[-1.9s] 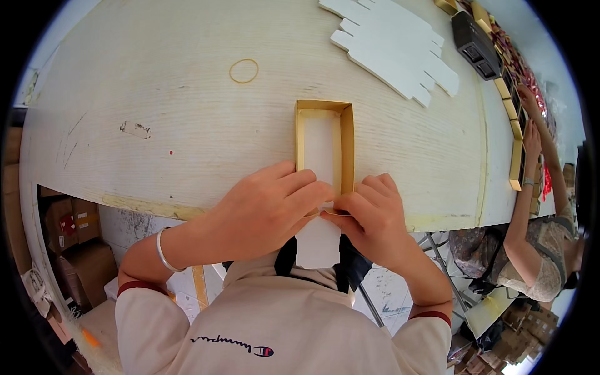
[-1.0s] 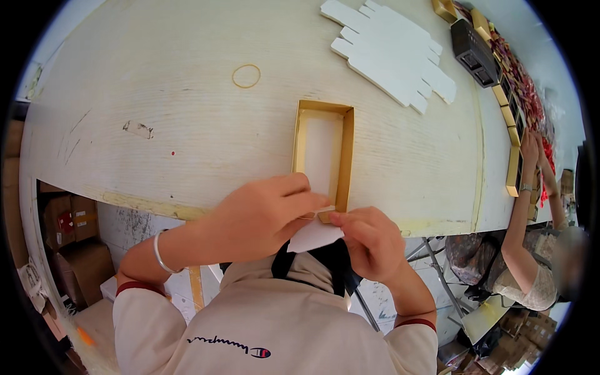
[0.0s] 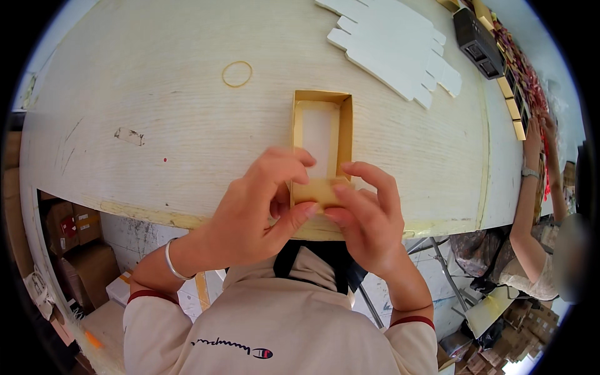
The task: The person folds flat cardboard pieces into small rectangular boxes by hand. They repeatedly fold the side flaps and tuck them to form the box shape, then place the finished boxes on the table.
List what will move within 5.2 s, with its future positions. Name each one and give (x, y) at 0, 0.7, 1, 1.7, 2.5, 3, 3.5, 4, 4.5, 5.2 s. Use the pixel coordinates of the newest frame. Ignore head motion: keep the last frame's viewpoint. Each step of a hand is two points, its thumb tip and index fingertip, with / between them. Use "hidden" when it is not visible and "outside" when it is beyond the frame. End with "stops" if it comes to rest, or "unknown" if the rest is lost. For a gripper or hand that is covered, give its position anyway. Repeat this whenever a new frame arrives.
gold cardboard box: (322, 150) (324, 150) (343, 149) (510, 13) (510, 13) hidden hidden hidden hidden hidden
gold and white folding cardboard box: (389, 45) (389, 45) (389, 45) (394, 45) (422, 27) (324, 162) (318, 166) (316, 167) (306, 181) (293, 173)
left hand: (311, 208)/(307, 180) (291, 207)/(298, 204) (299, 221)/(307, 208) (290, 234)/(294, 233) (332, 183)/(342, 160) (303, 244)/(302, 226) (307, 235)/(305, 218) (300, 218)/(295, 210) (275, 189)/(285, 168) (284, 231)/(285, 205)
right hand: (329, 208)/(332, 179) (330, 217)/(328, 206) (346, 225)/(323, 210) (388, 105)/(400, 75) (462, 83)/(466, 72) (351, 233)/(360, 227) (344, 237)/(347, 219) (345, 223)/(342, 212) (325, 252)/(332, 197) (338, 207)/(329, 190)

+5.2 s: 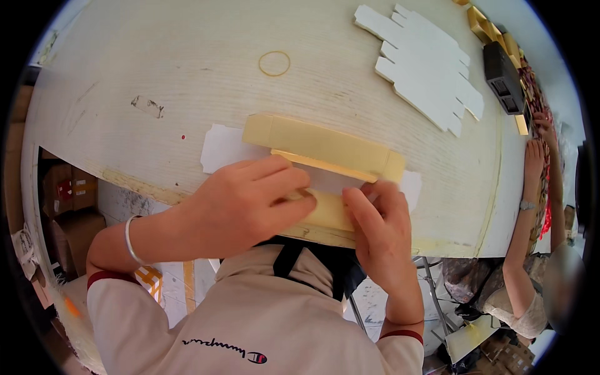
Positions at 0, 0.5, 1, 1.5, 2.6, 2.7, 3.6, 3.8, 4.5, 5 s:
gold and white folding cardboard box: (314, 173) (313, 177) (307, 167) (330, 178) (340, 167) (339, 165) (350, 157) (350, 155) (342, 160) (357, 162)
left hand: (295, 230)/(301, 205) (295, 217)/(297, 196) (284, 153)/(311, 135) (257, 211)/(303, 202) (312, 232)/(321, 228) (313, 230)/(322, 227) (318, 222)/(329, 195) (321, 217)/(337, 190) (300, 226)/(319, 215) (296, 229)/(306, 224)
right hand: (351, 214)/(345, 196) (335, 212)/(348, 210) (335, 212)/(329, 196) (328, 240)/(330, 229) (325, 250)/(334, 238) (330, 253)/(338, 244) (341, 225)/(353, 204) (340, 223)/(350, 192) (338, 231)/(340, 217) (345, 243)/(348, 225)

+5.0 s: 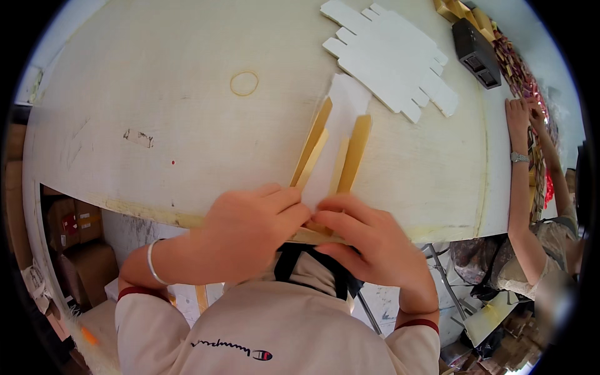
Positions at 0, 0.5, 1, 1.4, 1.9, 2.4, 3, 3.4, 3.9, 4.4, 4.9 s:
gold and white folding cardboard box: (330, 159) (315, 187) (316, 217) (311, 170) (305, 161) (306, 158) (317, 148) (321, 148) (319, 151) (328, 159) (331, 160)
left hand: (285, 229)/(292, 222) (298, 175)/(312, 161) (319, 177)/(336, 174) (272, 232)/(283, 221) (295, 219)/(305, 204) (304, 222)/(306, 205) (306, 194)/(313, 178) (309, 209)/(315, 187) (298, 212)/(306, 202) (306, 221)/(307, 199) (329, 188)/(308, 101)
right hand: (331, 236)/(330, 218) (334, 226)/(330, 216) (366, 217)/(345, 210) (335, 234)/(327, 215) (325, 218)/(329, 203) (340, 231)/(336, 224) (329, 198)/(331, 181) (332, 207)/(331, 187) (330, 216)/(328, 206) (331, 229)/(323, 215) (351, 171)/(373, 118)

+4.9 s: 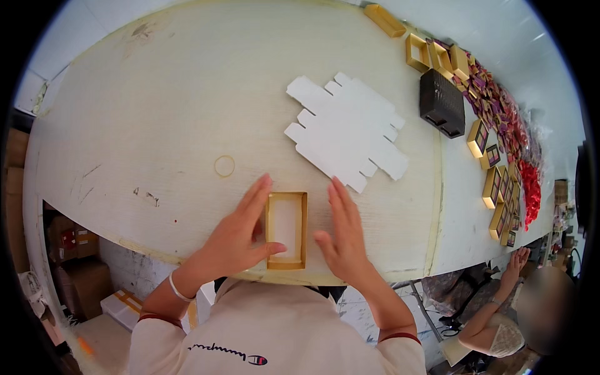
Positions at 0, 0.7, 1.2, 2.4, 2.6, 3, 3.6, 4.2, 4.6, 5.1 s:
gold and white folding cardboard box: (286, 230) (460, 91) (466, 53) hidden hidden hidden hidden hidden hidden hidden
gold and white folding cardboard box: (346, 129) (346, 129) (346, 121) (317, 212) (317, 207) (312, 212) (317, 207) (312, 239) (310, 230) (308, 233)
left hand: (285, 249)/(270, 181) (259, 223)/(256, 180) (276, 230)/(284, 212) (300, 269)/(300, 259) (301, 251)/(302, 239) (300, 259)/(305, 241) (301, 230)/(299, 223) (300, 215)/(317, 201) (294, 267)/(299, 251) (296, 266)/(297, 251)
right hand: (304, 235)/(324, 192) (471, 117)/(465, 101) (348, 180)/(353, 156) (341, 266)/(335, 260) (339, 250)/(335, 240) (332, 255)/(332, 241) (323, 241)/(326, 242) (321, 281)/(319, 264) (321, 267)/(320, 251) (322, 264)/(321, 251)

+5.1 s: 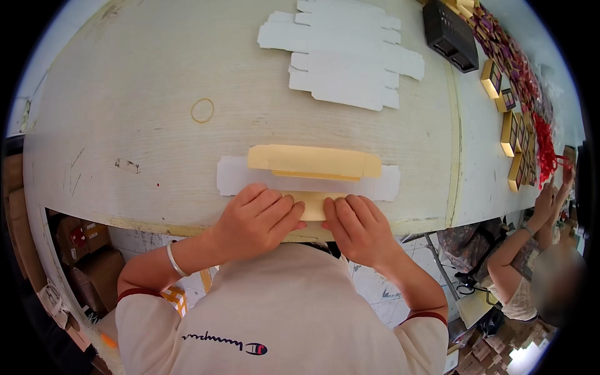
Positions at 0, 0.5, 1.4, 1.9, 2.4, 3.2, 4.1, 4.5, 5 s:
gold and white folding cardboard box: (309, 180) (309, 173) (323, 168) (316, 166) (309, 157) (302, 152) (304, 151) (313, 154) (315, 180)
left hand: (298, 221)/(298, 203) (290, 154)/(300, 131) (294, 216)/(303, 198) (303, 214)/(295, 207) (300, 208)/(312, 201) (300, 218)/(308, 196) (287, 211)/(295, 199) (284, 212)/(292, 206) (281, 220)/(274, 209)
right hand: (328, 216)/(326, 201) (333, 201)/(327, 192) (321, 233)/(334, 213) (317, 214)/(328, 215) (324, 221)/(321, 209) (323, 209)/(323, 192) (323, 205)/(316, 197) (330, 217)/(322, 210) (348, 205)/(341, 191)

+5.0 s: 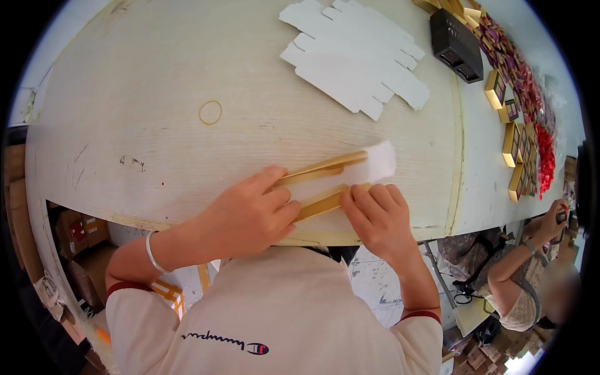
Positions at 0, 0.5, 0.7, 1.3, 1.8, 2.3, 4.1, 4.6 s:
gold and white folding cardboard box: (319, 186) (314, 173) (318, 182) (320, 174) stops
left hand: (284, 223)/(278, 212) (283, 215)/(301, 206) (284, 222)/(298, 217) (299, 220)/(303, 213) (309, 221)/(315, 213) (309, 220)/(313, 215) (306, 218)/(306, 209) (292, 222)/(297, 221)
right hand: (351, 211)/(344, 197) (344, 242)/(329, 211) (348, 230)/(328, 208) (327, 225)/(332, 217) (330, 224)/(329, 220) (330, 237)/(329, 234) (328, 217)/(322, 201) (324, 221)/(325, 218)

